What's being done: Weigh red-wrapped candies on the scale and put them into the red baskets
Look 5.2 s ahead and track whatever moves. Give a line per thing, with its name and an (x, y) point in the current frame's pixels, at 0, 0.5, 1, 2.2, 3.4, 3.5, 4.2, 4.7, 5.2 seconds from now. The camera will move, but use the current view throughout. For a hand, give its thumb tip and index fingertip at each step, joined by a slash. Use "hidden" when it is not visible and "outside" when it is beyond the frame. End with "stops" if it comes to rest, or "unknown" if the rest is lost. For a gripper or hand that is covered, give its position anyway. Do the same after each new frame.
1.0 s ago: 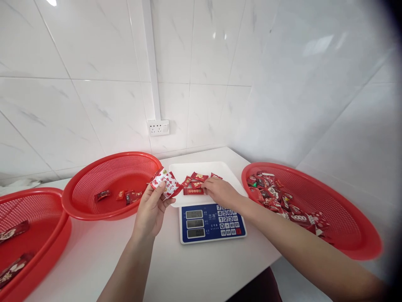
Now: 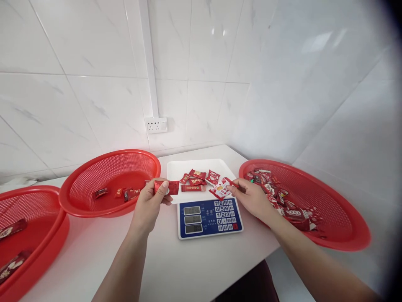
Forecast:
round red plastic basket: (111, 184) (111, 184) (111, 184) (111, 184) (111, 184) (111, 184) (113, 174) (111, 176) (107, 179)
white and red patterned candy packet: (222, 188) (212, 192) stops
small red candy packet with round logo: (168, 187) (172, 188) (233, 266) (229, 249) (225, 261) (224, 258) (224, 248) (225, 254) (229, 250)
left hand: (168, 181)/(169, 185) (171, 184)/(173, 184) (251, 285)/(246, 282) (213, 218)/(210, 223) (141, 231)/(133, 209) (141, 222)/(137, 201) (113, 204)/(122, 195) (111, 202)/(115, 196) (223, 249)/(219, 225)
right hand: (229, 185)/(232, 192) (224, 201)/(218, 193) outside/(214, 290) (230, 254)/(221, 270) (223, 266)/(214, 262) (220, 263)/(213, 255) (217, 248)/(213, 244) (219, 254)/(213, 251) (225, 253)/(223, 268)

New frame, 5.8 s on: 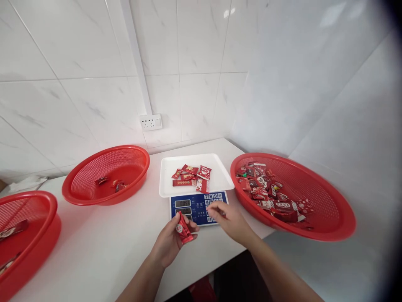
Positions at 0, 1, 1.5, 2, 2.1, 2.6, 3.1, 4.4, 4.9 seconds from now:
square red candy packet with white print: (204, 172) (204, 172) hidden hidden hidden (197, 164) (197, 165) hidden (198, 163)
right hand: (209, 209)/(207, 213) (168, 188)/(168, 179) (186, 182)/(189, 165) (180, 183)/(182, 165) (177, 184)/(180, 167) (177, 185)/(177, 172) (178, 183)/(176, 171) (192, 179)/(191, 167) (209, 181)/(200, 168)

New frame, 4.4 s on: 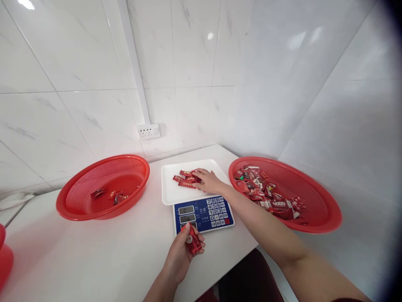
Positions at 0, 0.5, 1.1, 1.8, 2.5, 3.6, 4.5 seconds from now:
small red candy packet with round logo: (192, 239) (192, 240) (192, 240) (206, 253) (204, 239) (205, 243) (205, 243)
left hand: (189, 222)/(197, 233) (189, 224)/(198, 234) (190, 223)/(197, 233) (222, 259)/(219, 262) (209, 237)/(212, 239) (206, 233)/(214, 242) (206, 234)/(214, 242)
right hand: (194, 185)/(192, 173) (211, 186)/(201, 174) (206, 179)/(199, 173) (206, 250)/(207, 248) (280, 205)/(270, 192) (248, 192)/(244, 187) (254, 173)/(252, 176)

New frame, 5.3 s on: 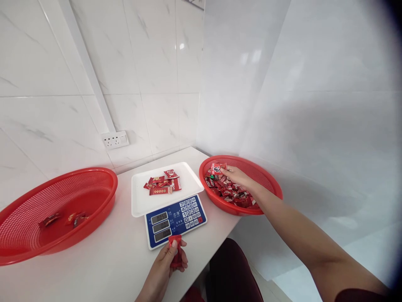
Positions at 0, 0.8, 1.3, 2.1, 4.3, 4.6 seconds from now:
round red plastic basket: (58, 214) (58, 214) (58, 214) (58, 214) hidden (55, 235)
small red candy packet with round logo: (176, 248) (176, 249) (175, 250) (179, 267) (190, 264) (189, 263)
red candy packet with black and white lettering: (217, 169) (217, 167) (213, 168) (179, 248) (190, 239) (190, 239)
dark red wrapped candies: hidden hidden (225, 180) (200, 266) (206, 255) (206, 255)
left hand: (175, 239)/(186, 245) (176, 239)/(186, 246) (175, 239)/(185, 245) (174, 240)/(184, 256) unknown
right hand: (220, 168)/(219, 173) (221, 167)/(219, 170) (217, 168)/(219, 177) (183, 246)/(181, 251) (194, 236)/(191, 247) (193, 237)/(190, 247)

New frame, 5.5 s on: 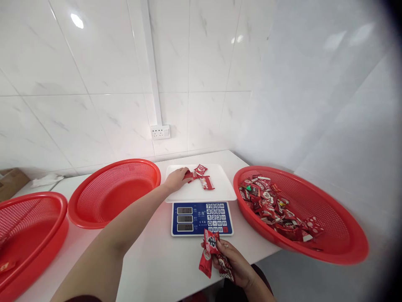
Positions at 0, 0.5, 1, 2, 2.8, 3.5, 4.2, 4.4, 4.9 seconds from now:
white and red patterned candy packet: (207, 183) (207, 183) (207, 183) (210, 185) (196, 177) hidden hidden hidden hidden
small red candy packet with round logo: (206, 263) (206, 264) (206, 263) (206, 261) (206, 261) (207, 262) (198, 214) (190, 192) (185, 176)
bunch of red-wrapped candies: (188, 176) (143, 168) (139, 194) stops
square red candy packet with white print: (201, 169) (201, 169) (201, 169) (201, 169) (204, 168) (139, 181) hidden hidden hidden
red candy packet with black and white lettering: (212, 242) (211, 242) (212, 240) (212, 240) (213, 240) (212, 241) (204, 200) (202, 182) (198, 180)
dark red wrapped candies: (225, 268) (226, 267) (226, 269) (229, 269) (232, 270) (230, 272) (212, 226) (203, 206) (205, 187)
left hand: (192, 177)/(189, 174) (149, 170)/(150, 166) (186, 185)/(186, 181) (205, 188)/(212, 182) (200, 172)/(197, 169) (146, 183)/(140, 173) (199, 204)/(201, 198) (186, 189)/(188, 180) (187, 221)/(193, 218)
right hand: (216, 240)/(208, 248) (215, 241)/(206, 248) (216, 239)/(207, 247) (217, 239)/(208, 246) (218, 237)/(209, 246) (217, 240)/(209, 248) (208, 199)/(206, 203) (204, 183)/(202, 188) (207, 174)/(208, 169)

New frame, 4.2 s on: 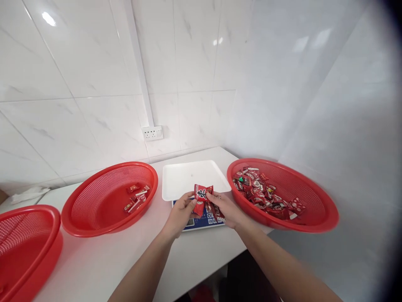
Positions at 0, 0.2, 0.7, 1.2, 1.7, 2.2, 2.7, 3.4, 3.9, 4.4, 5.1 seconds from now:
small red candy packet with round logo: (199, 208) (188, 189) (182, 174) (182, 174) (182, 174) (182, 174) (182, 174) (182, 174) (182, 174) (181, 173) (184, 171)
red candy packet with black and white lettering: (203, 194) (199, 177) (195, 176) (195, 176) (194, 180) (196, 175) stops
dark red wrapped candies: (215, 211) (206, 194) (204, 180) (184, 186) (184, 186) (184, 186) (184, 186) (184, 186) (173, 191) (185, 186) (187, 184)
small red and white candy: hidden hidden hidden hidden hidden hidden hidden (223, 167) (177, 178) (182, 176) (190, 174)
left hand: (198, 197)/(199, 192) (185, 185)/(185, 177) (189, 215)/(194, 212) (190, 229)/(196, 226) stops
right hand: (207, 192)/(204, 196) (202, 178)/(199, 183) (202, 170)/(203, 165) (197, 164)/(198, 161) (190, 170)/(189, 166) (232, 176)/(228, 171) (252, 192)/(254, 190) (229, 163)/(224, 161) (173, 195)/(170, 189) (177, 182)/(179, 170) (197, 191)/(194, 185)

